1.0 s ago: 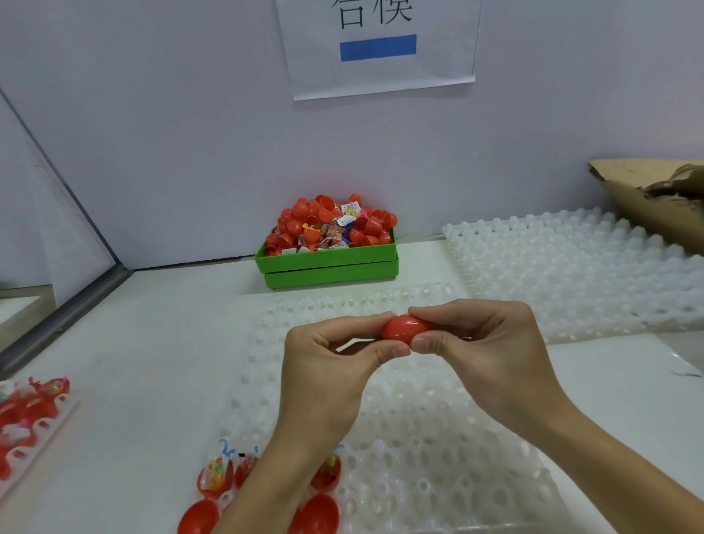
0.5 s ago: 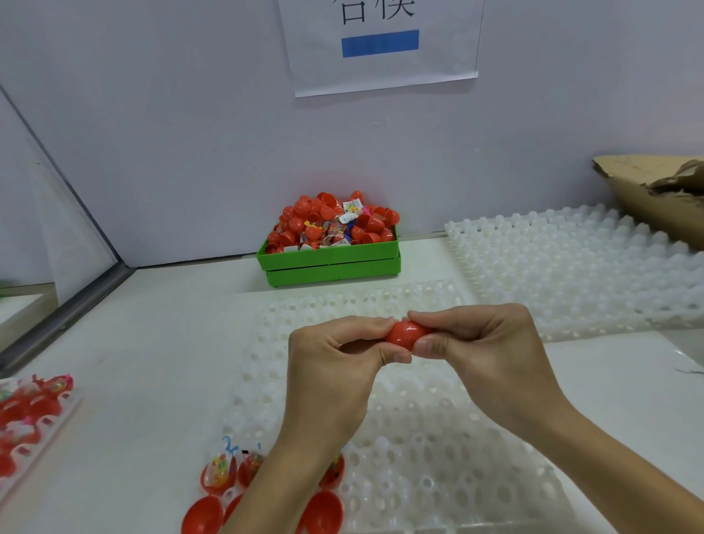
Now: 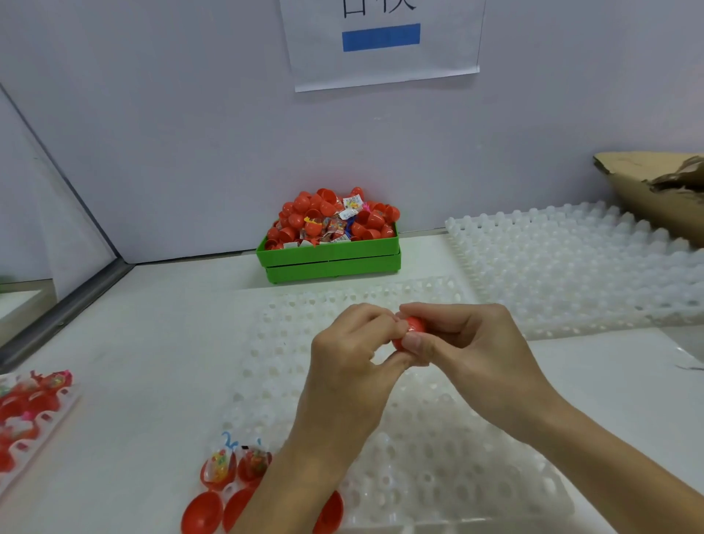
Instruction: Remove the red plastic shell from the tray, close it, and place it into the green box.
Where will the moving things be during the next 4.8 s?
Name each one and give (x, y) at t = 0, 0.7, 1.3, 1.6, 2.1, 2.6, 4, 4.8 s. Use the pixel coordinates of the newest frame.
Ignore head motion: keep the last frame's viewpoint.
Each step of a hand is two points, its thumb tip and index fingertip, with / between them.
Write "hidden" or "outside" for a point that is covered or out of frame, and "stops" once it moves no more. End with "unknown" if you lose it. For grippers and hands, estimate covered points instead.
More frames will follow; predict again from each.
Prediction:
red plastic egg shell: (409, 331) (412, 330) (407, 322) (411, 317) (412, 314) (413, 321) (410, 326) (409, 329)
left hand: (420, 347)/(407, 332) (421, 332)/(423, 305) (390, 315)/(404, 292) (405, 317)/(417, 293) (422, 330)/(414, 291) (420, 333)/(412, 294) (411, 320)/(426, 299) (405, 328)/(416, 300)
right hand: (406, 335)/(398, 312) (409, 347)/(395, 311) (390, 352)/(396, 296) (417, 325)/(409, 295) (423, 324)/(417, 297) (425, 331)/(413, 306) (404, 333)/(395, 307) (403, 340)/(394, 309)

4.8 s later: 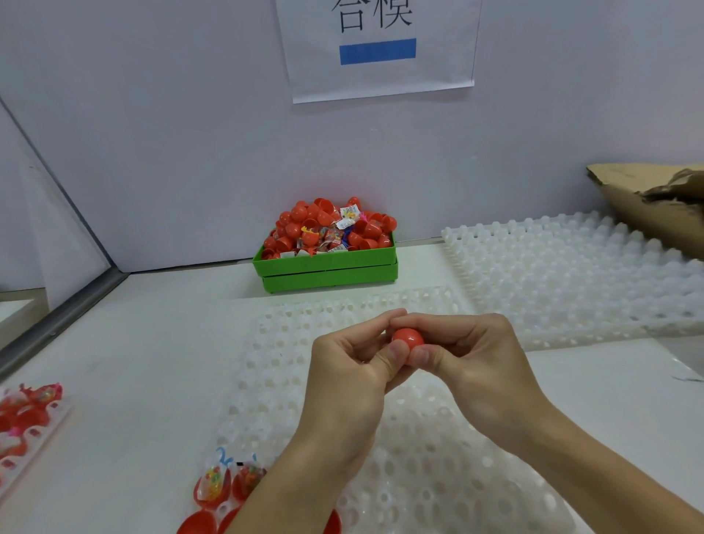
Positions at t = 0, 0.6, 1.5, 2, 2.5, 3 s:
red plastic egg shell: (407, 341) (393, 333) (407, 329) (401, 332) (396, 319) (383, 325)
left hand: (402, 340)/(413, 313) (376, 318)/(411, 314) (396, 336)/(408, 309) (421, 347)/(407, 315) (395, 330)/(400, 298) (413, 341)/(392, 304)
right hand: (401, 353)/(391, 322) (410, 353)/(385, 314) (413, 326)/(416, 312) (420, 319)/(404, 321) (403, 336)/(409, 310) (406, 330)/(393, 311)

